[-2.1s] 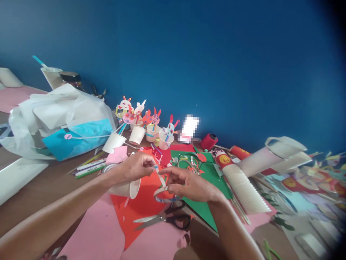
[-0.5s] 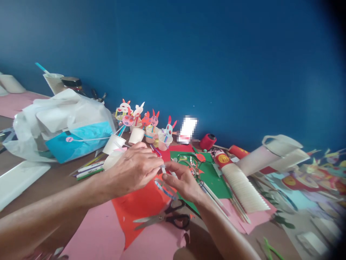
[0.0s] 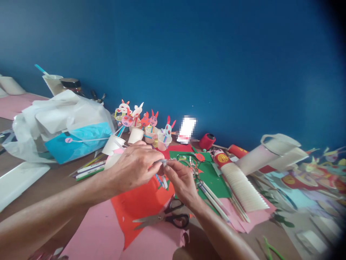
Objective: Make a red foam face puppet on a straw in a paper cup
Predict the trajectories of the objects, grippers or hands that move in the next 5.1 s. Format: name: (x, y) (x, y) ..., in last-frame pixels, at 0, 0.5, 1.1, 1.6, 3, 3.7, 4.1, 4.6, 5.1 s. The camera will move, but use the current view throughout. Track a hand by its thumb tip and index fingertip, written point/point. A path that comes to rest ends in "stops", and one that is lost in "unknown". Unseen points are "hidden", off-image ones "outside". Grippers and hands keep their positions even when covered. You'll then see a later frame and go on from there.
white paper cup with blue straw: (114, 160) (114, 162) (120, 161) (129, 162) (126, 178) (123, 160) (129, 170) (136, 183) (133, 183)
thin white and blue tape roll: (162, 181) (161, 185) (163, 186) (166, 183) (166, 181) (167, 182) (167, 181) (169, 185) (167, 179)
left hand: (160, 161)/(163, 164) (161, 161)/(161, 166) (163, 162)/(162, 168) (161, 164)/(170, 161) (160, 159)/(162, 161) (163, 157)/(163, 162) (163, 163)/(167, 165) (163, 160)/(167, 161) (162, 159)/(164, 161)
right hand: (166, 167)/(160, 170) (167, 166)/(162, 173) (170, 163)/(165, 172) (172, 158)/(169, 168) (167, 162)/(162, 168) (171, 159)/(166, 171) (170, 158)/(167, 165) (169, 161)/(165, 168) (167, 162)/(164, 166)

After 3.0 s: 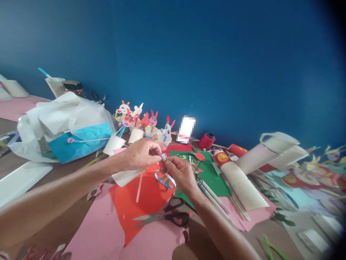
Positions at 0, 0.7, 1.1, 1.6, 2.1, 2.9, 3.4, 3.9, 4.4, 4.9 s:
white paper cup with blue straw: (125, 176) (123, 159) (129, 168) (136, 181) (132, 181) (122, 162) (124, 173) (127, 184) stops
left hand: (159, 158)/(161, 160) (161, 156)/(162, 161) (162, 161)/(166, 164) (162, 158)/(166, 159) (161, 157)/(163, 159) (161, 156)/(162, 161) (160, 163)/(166, 162) (159, 163)/(160, 162) (159, 161)/(162, 161) (158, 157)/(159, 161)

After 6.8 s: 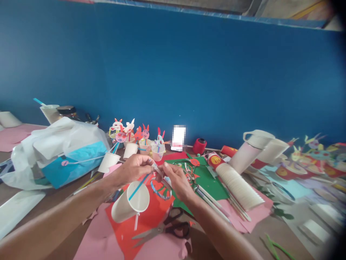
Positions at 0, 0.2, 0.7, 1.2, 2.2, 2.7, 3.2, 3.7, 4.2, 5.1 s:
white paper cup with blue straw: (130, 203) (128, 202) (125, 202) (133, 199) (123, 200) (119, 200) hidden hidden hidden (130, 200)
left hand: (154, 169)/(155, 172) (153, 170)/(154, 172) (152, 171)/(152, 176) (150, 171)/(153, 175) (151, 173)/(156, 178) (151, 171)/(155, 172) (148, 168)/(151, 171) (149, 171)/(152, 177) (146, 174)/(150, 179) (155, 175)/(155, 180)
right hand: (163, 164)/(158, 180) (159, 168)/(157, 178) (157, 169)/(155, 180) (156, 172)/(154, 179) (154, 172)/(152, 176) (156, 172)/(154, 174) (156, 174)/(154, 176) (158, 171)/(154, 175) (156, 171)/(152, 176) (156, 173)/(154, 177)

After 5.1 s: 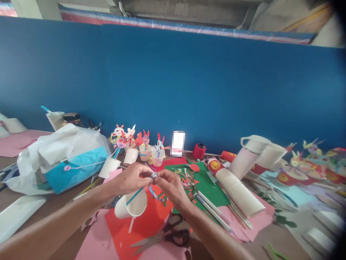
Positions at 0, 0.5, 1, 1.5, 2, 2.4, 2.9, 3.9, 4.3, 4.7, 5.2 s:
white paper cup with blue straw: (130, 204) (120, 203) (131, 199) (118, 183) (119, 192) (119, 200) (119, 195) (116, 197) hidden hidden hidden
thin white and blue tape roll: (157, 192) (159, 190) (161, 192) (159, 192) (157, 195) (157, 195) (153, 182) (156, 177) (157, 181) (161, 185) (159, 186)
left hand: (155, 180)/(154, 185) (153, 178)/(153, 181) (152, 173)/(156, 176) (153, 174)/(154, 179) (149, 178)/(153, 180) (155, 178)/(157, 176) (153, 172)/(156, 171) (149, 169)/(153, 170) (150, 170)/(154, 172) stops
right hand: (155, 179)/(154, 182) (156, 179)/(155, 180) (158, 176)/(156, 181) (159, 174)/(155, 178) (157, 176)/(154, 178) (155, 177)/(153, 177) (162, 169)/(159, 174) (159, 174)/(157, 166) (160, 175)/(153, 171) (158, 177)/(155, 180) (159, 177)/(156, 183)

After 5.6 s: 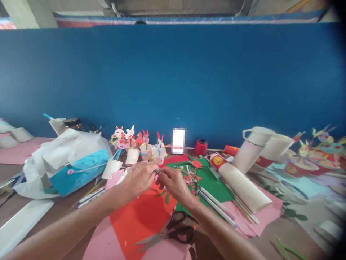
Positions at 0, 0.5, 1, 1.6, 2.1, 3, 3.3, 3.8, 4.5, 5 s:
white paper cup with blue straw: hidden hidden (130, 201) (120, 182) (134, 202) (146, 204) (143, 200) (139, 201) (142, 198) (143, 202)
thin white and blue tape roll: (161, 187) (164, 192) (163, 189) (164, 190) (159, 181) (150, 168) (145, 165) stops
black-handled scissors: (165, 233) (165, 233) (165, 233) (165, 233) (165, 233) (165, 233) (165, 232) (172, 235) (157, 185) (154, 186)
left hand: (153, 172)/(155, 175) (152, 174)/(158, 177) (154, 174)/(156, 176) (156, 173)/(155, 177) (153, 176)/(154, 178) (143, 173)/(143, 172) (138, 171)/(139, 169) (135, 172)/(136, 170) stops
right hand: (160, 173)/(157, 179) (160, 174)/(154, 182) (160, 177)/(152, 181) (161, 179)/(153, 178) (161, 181)/(155, 172) (166, 177)/(162, 173) (183, 238)/(179, 228) (192, 240)/(186, 234) (163, 196)/(158, 197) (160, 196)/(160, 198)

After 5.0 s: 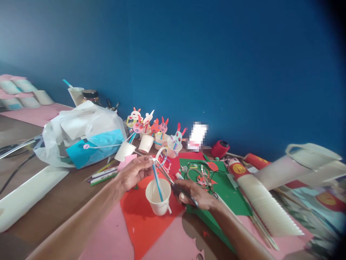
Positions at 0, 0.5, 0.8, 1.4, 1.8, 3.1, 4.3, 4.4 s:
white paper cup with blue straw: (158, 196) (161, 199) (161, 205) (160, 204) (161, 206) (149, 205) (177, 198) (174, 196)
thin white and blue tape roll: (162, 157) (165, 158) (166, 156) (165, 155) (165, 155) (162, 155) (226, 168) (232, 171)
black-handled scissors: (173, 184) (169, 180) (168, 177) (167, 177) (167, 177) (175, 220) (178, 218) (178, 218)
left hand: (153, 162)/(152, 161) (157, 166)/(152, 167) (158, 164)/(154, 168) (159, 165)/(156, 168) (159, 165)/(155, 169) (150, 161)/(152, 159) (176, 160)/(172, 162) (172, 157)/(170, 156)
right hand: (181, 198)/(177, 197) (171, 193)/(167, 188) (169, 191)/(164, 183) (167, 191)/(162, 183) (166, 189)/(163, 185) (189, 224)/(181, 221) (233, 174)/(230, 176) (238, 178)/(234, 180)

